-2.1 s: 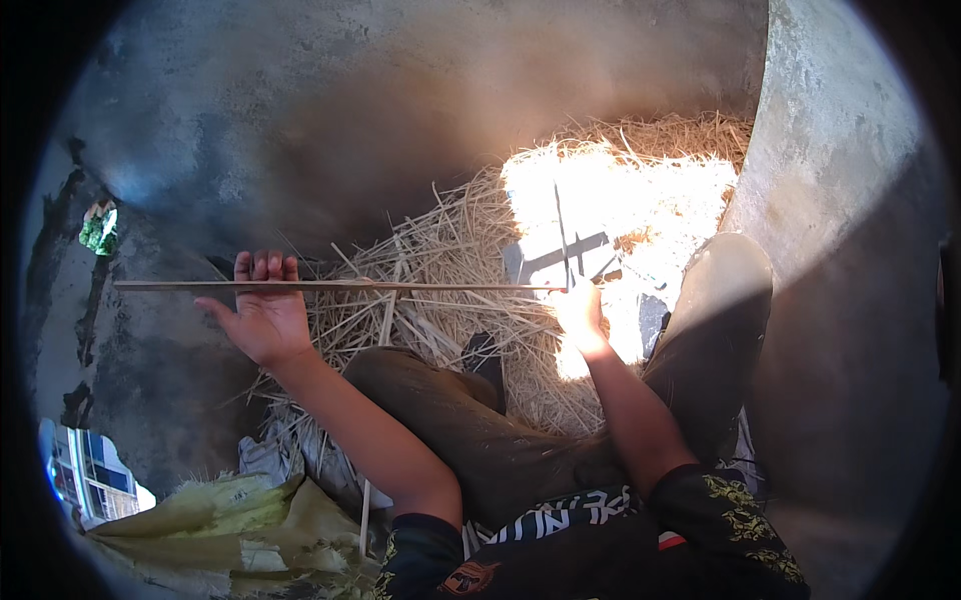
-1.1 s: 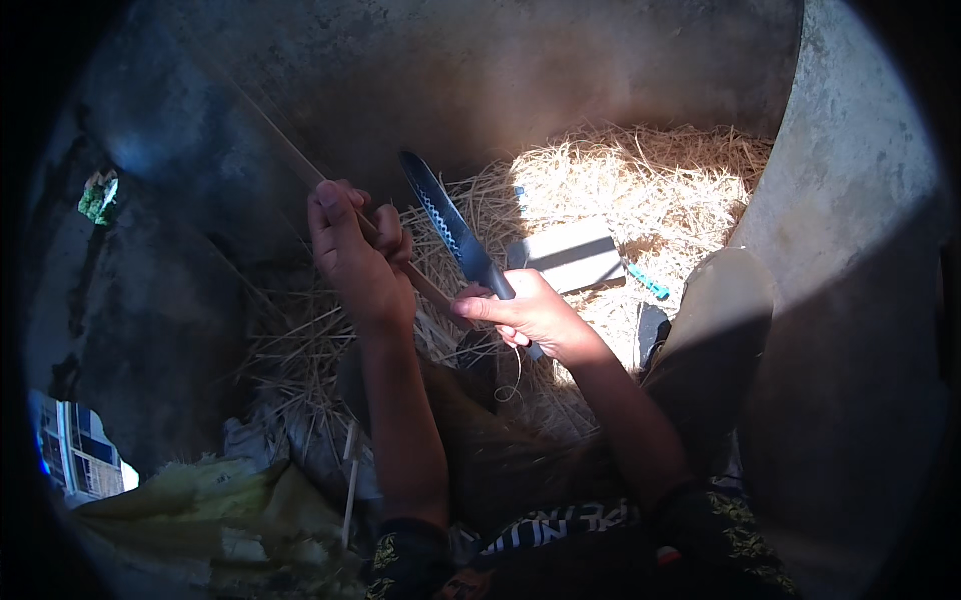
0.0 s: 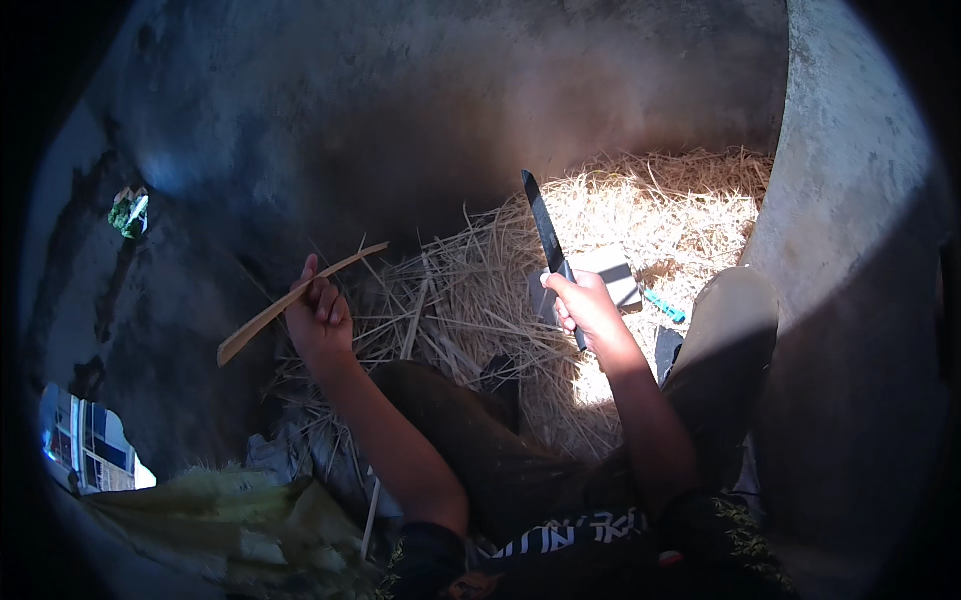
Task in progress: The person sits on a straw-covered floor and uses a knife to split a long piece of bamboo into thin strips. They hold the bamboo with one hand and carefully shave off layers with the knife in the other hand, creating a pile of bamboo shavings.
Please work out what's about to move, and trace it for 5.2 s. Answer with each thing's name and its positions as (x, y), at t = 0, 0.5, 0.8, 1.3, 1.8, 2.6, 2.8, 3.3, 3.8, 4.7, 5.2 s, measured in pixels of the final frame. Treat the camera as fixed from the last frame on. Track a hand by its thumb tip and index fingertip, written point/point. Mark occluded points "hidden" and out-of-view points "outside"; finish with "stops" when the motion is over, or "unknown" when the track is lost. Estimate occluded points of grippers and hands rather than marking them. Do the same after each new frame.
long flat bamboo strip: (300, 291) (332, 266) (387, 279) (394, 253) (407, 238) (416, 235) (417, 233) (409, 230) (405, 231) (430, 216) (440, 223)
dark-handled kitchen knife: (554, 258) (528, 243) (484, 259) (472, 285) (458, 270) (538, 282) (509, 272) (499, 271) (493, 273) (518, 276) (549, 244)
left hand: (302, 271)/(312, 258) (324, 277)/(367, 250) (343, 295)/(384, 261) (361, 255)/(398, 229) (385, 226)/(403, 213) (400, 233)/(417, 220) (409, 232)/(423, 218) (405, 235)/(419, 222) (407, 234)/(416, 224) (433, 231)/(432, 219) (445, 235)/(438, 225)
right hand: (547, 278)/(555, 291) (529, 276)/(536, 292) (488, 305)/(503, 321) (486, 327)/(499, 337) (481, 326)/(496, 335) (536, 312)/(543, 335) (521, 309)/(528, 325) (510, 314)/(519, 329) (503, 315)/(514, 329) (535, 317)/(539, 323) (550, 297)/(552, 305)

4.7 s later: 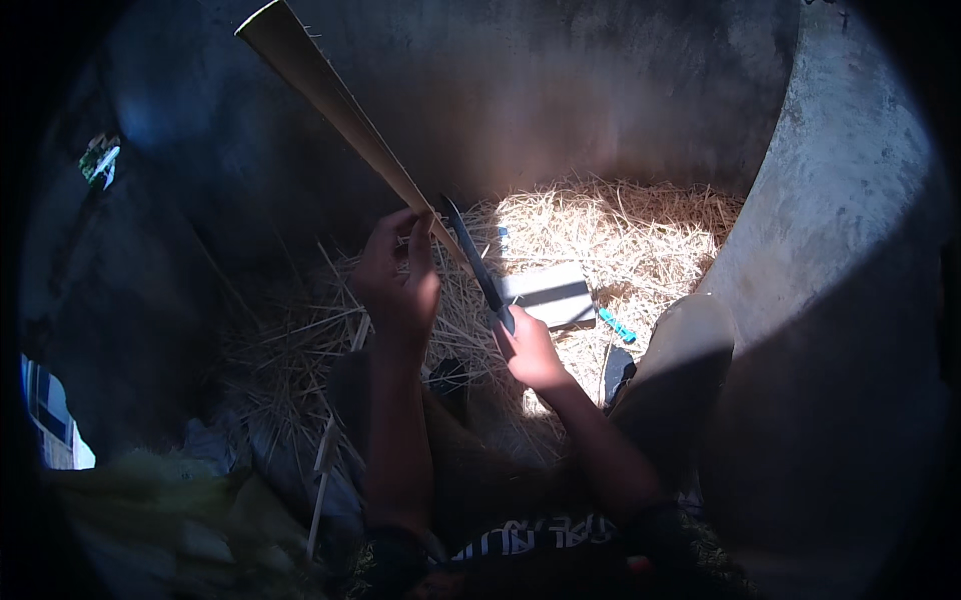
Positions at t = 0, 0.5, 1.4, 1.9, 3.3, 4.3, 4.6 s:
long flat bamboo strip: (422, 208) (434, 217) (400, 249) (387, 253) (368, 251) (402, 277) (396, 276)
dark-handled kitchen knife: (485, 280) (526, 253) (490, 289) (520, 320) (498, 307) (480, 314) (471, 312)
left hand: (424, 224)/(423, 212) (438, 229)/(431, 218) (243, 225)/(320, 212) (257, 193)/(325, 199) (260, 190)/(310, 201) (235, 261)/(293, 255) (225, 259)/(280, 253)
right hand: (499, 323)/(501, 328) (522, 303)/(522, 311) (503, 339)/(513, 350) (525, 358)/(537, 355) (506, 328)/(521, 338) (487, 343)/(499, 357) (480, 345)/(490, 362)

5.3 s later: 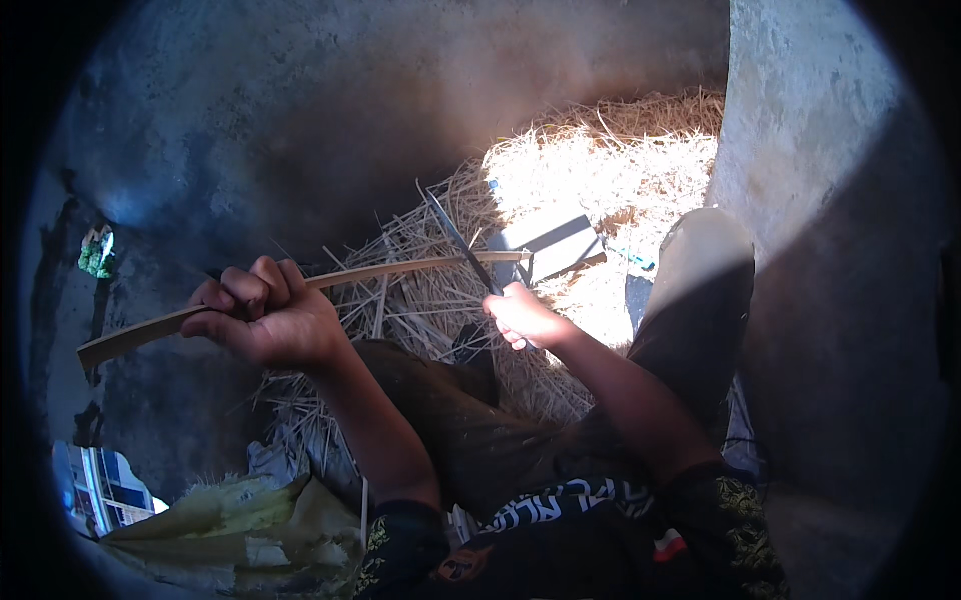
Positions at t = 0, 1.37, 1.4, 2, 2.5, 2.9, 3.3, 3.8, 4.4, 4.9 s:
long flat bamboo strip: (339, 277) (338, 284) (334, 288) (322, 281) (337, 301) (321, 287) (335, 270) (389, 206) (357, 214) (337, 230)
dark-handled kitchen knife: (476, 267) (493, 266) (504, 268) (493, 268) (525, 277) (517, 269) (466, 253) (530, 261) (545, 273) (480, 248)
left hand: (179, 324)/(229, 301) (183, 329)/(232, 299) (184, 327)/(233, 298) (183, 323)/(223, 299) (194, 364)/(238, 333) (190, 342)/(235, 310) (184, 316)/(222, 287) (198, 210)/(214, 177) (189, 253)/(253, 195) (175, 270)/(228, 212)
right hand: (487, 307)/(498, 320) (509, 304)/(521, 310) (524, 304)/(536, 312) (506, 309)/(510, 320) (538, 309)/(547, 313) (510, 300)/(524, 303) (478, 287)/(488, 283) (545, 296)/(554, 296) (540, 285)/(551, 283) (506, 275)/(514, 266)

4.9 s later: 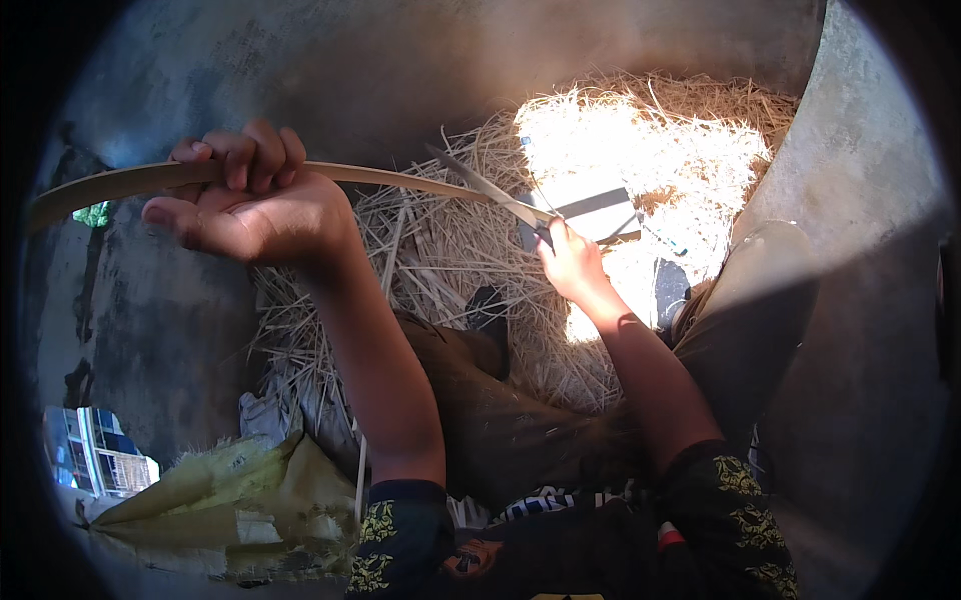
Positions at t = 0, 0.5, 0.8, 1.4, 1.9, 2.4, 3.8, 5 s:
long flat bamboo strip: (363, 174) (332, 195) (323, 196) (321, 195) (323, 206) (347, 201) (355, 256) (387, 205)
dark-handled kitchen knife: (514, 207) (564, 234) (513, 113) (534, 189) (560, 189) (555, 211) (616, 152) (623, 152)
left hand: (140, 230)/(216, 146) (149, 227)/(201, 197) (141, 227)/(204, 204) (141, 224)/(214, 196) (137, 231)/(214, 206) (135, 221)/(223, 201) (63, 397)/(135, 363) (209, 178)/(301, 159)
right hand: (540, 240)/(549, 231) (553, 247)/(559, 259) (513, 159)/(525, 172) (530, 264)/(537, 274) (540, 254)/(542, 265) (532, 267)/(532, 273) (603, 218)/(592, 183) (607, 231)/(616, 235)

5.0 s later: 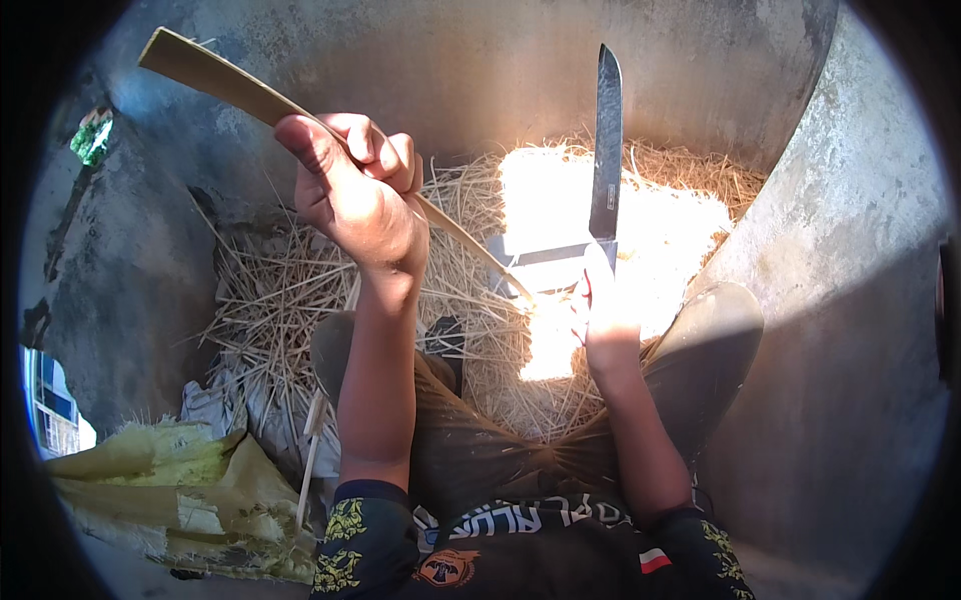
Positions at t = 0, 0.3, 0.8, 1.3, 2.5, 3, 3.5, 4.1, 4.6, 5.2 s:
long flat bamboo strip: (428, 208) (431, 200) (415, 203) (417, 211) (364, 217) (361, 216) (364, 224) (365, 222) (375, 207) (374, 208)
dark-handled kitchen knife: (605, 207) (522, 298) (518, 294) (529, 279) (493, 326) (493, 328) (492, 332) (495, 332) (502, 319) (507, 307)
left hand: (278, 134)/(362, 148) (299, 116)/(372, 140) (281, 122)/(345, 147) (287, 115)/(345, 147) (227, 162)/(273, 170) (230, 158)/(273, 167) (229, 167)/(274, 178) (229, 165)/(270, 173) (237, 151)/(285, 163) (239, 149)/(285, 164)
right hand: (580, 271)/(586, 276) (526, 328)/(528, 351) (518, 328)/(528, 350) (520, 312)/(520, 333) (504, 358)/(515, 368) (504, 364)/(516, 374) (502, 365)/(515, 372) (504, 364)/(517, 376) (513, 353)/(523, 368) (514, 330)/(520, 355)

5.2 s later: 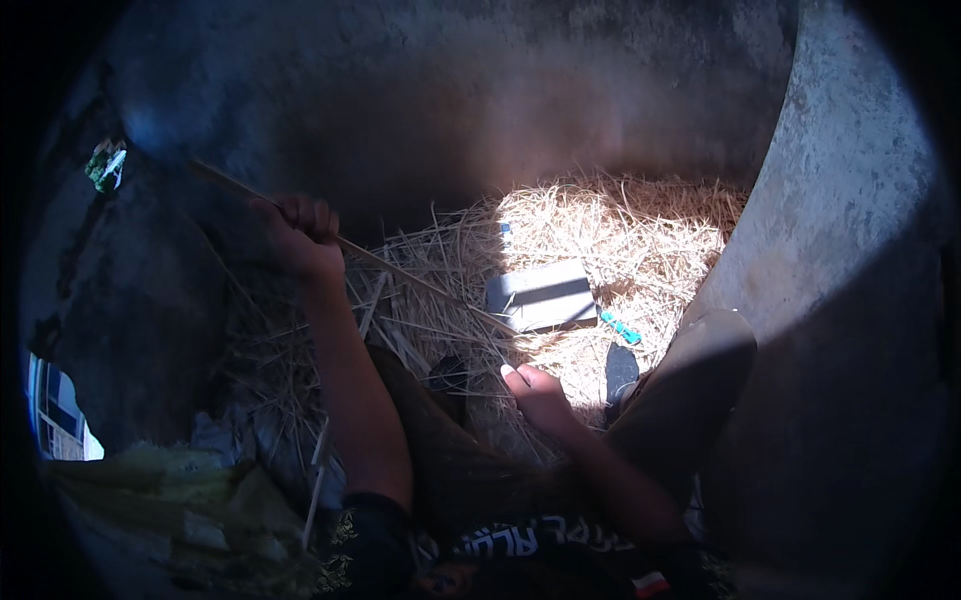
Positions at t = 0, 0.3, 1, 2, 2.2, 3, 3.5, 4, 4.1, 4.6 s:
long flat bamboo strip: (372, 258) (366, 266) (368, 260) (383, 247) (382, 250) (418, 253) (434, 275) (452, 290) (450, 291) (432, 282)
dark-handled kitchen knife: (502, 346) (491, 356) (481, 360) (499, 365) (496, 365) (513, 344) (507, 335) (537, 340) (553, 340) (528, 349)
left hand: (250, 201)/(292, 217) (242, 215)/(282, 223) (248, 206)/(288, 216) (272, 185)/(318, 201) (272, 187)/(319, 205) (328, 179)/(375, 200) (343, 202)/(394, 218) (373, 219)/(422, 234) (360, 215)/(401, 228) (327, 205)/(371, 224)
right hand: (508, 368)/(515, 392) (505, 387)/(521, 401) (489, 383)/(505, 401) (514, 371)/(505, 396) (510, 374)/(502, 399) (526, 354)/(516, 379) (523, 345)/(514, 371) (546, 347)/(531, 367) (553, 346)/(537, 364) (529, 356)/(520, 375)

